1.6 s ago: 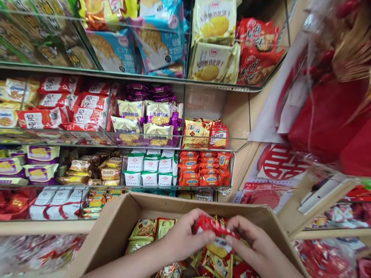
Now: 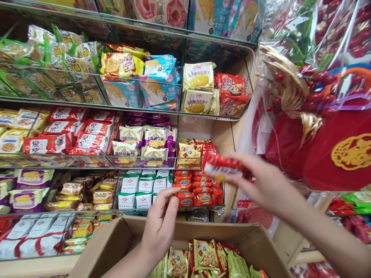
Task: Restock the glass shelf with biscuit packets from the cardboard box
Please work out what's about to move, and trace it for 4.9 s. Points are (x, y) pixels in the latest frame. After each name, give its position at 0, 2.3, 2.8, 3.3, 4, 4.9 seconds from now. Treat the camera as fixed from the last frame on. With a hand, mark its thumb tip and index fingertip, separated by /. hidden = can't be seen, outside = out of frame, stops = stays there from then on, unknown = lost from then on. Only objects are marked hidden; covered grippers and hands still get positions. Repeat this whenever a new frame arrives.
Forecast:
gold biscuit packet with red edges: hidden hidden (187, 257) (184, 245) (179, 205) (194, 185)

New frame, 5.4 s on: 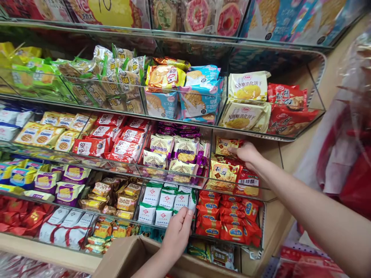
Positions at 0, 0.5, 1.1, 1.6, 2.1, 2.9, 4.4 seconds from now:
gold biscuit packet with red edges: (228, 146) (218, 146) stops
gold biscuit packet with red edges: hidden hidden hidden hidden hidden outside (264, 240)
left hand: (191, 211)/(192, 224) (193, 213)/(191, 227) (195, 214)/(193, 228) (198, 216)/(191, 229) (201, 217)/(197, 231) (202, 222)/(203, 231) (200, 219)/(202, 224)
right hand: (224, 145)/(231, 144) (215, 147)/(221, 140) (216, 146)/(224, 138) (226, 145)/(227, 151) outside outside (277, 234)/(271, 217)

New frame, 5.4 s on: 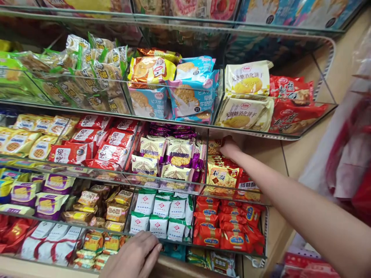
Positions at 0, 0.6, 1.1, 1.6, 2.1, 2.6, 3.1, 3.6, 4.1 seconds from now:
left hand: (160, 247)/(158, 256) (161, 246)/(157, 257) (160, 245)/(156, 257) (164, 250)/(158, 260) (159, 250)/(157, 259) outside (214, 275)/outside (206, 276)/outside outside/(220, 271)
right hand: (215, 149)/(221, 140) (208, 144)/(215, 145) (216, 137)/(223, 140) outside outside outside outside outside unknown

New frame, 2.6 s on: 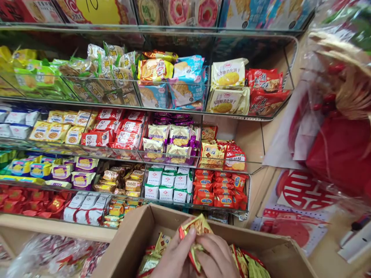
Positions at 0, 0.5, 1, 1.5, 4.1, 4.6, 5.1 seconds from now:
gold biscuit packet with red edges: (196, 236) (213, 225) (213, 229) (223, 239) (209, 132) stops
left hand: (192, 227)/(198, 220) (202, 205)/(204, 213) (196, 203)/(199, 215) (213, 235)/(207, 205) unknown
right hand: (204, 260)/(195, 257) (223, 208)/(222, 219) (236, 212)/(228, 220) unknown

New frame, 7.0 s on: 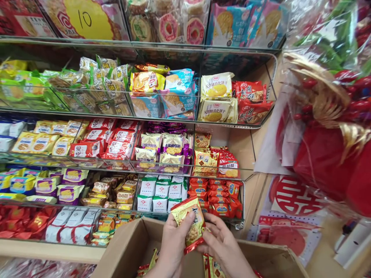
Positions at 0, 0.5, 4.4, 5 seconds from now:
gold biscuit packet with red edges: (190, 222) (205, 241) (206, 141) (206, 141)
left hand: (194, 215)/(190, 209) (194, 212)/(193, 223) (198, 228)/(197, 220) (197, 220)/(202, 226)
right hand: (209, 226)/(207, 216) (219, 217)/(216, 221) (217, 223)/(218, 215) (227, 219)/(225, 233)

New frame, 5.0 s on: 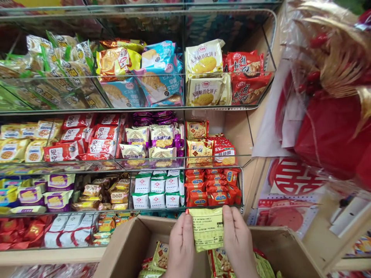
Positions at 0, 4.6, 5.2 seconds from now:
gold biscuit packet with red edges: (208, 229) (196, 132) (196, 132)
gold biscuit packet with red edges: hidden (203, 255) (213, 219)
left hand: (193, 215)/(200, 219) (206, 247)/(198, 230) (194, 202)/(195, 210)
right hand: (225, 210)/(224, 224) (210, 229)/(208, 236) (233, 194)/(229, 203)

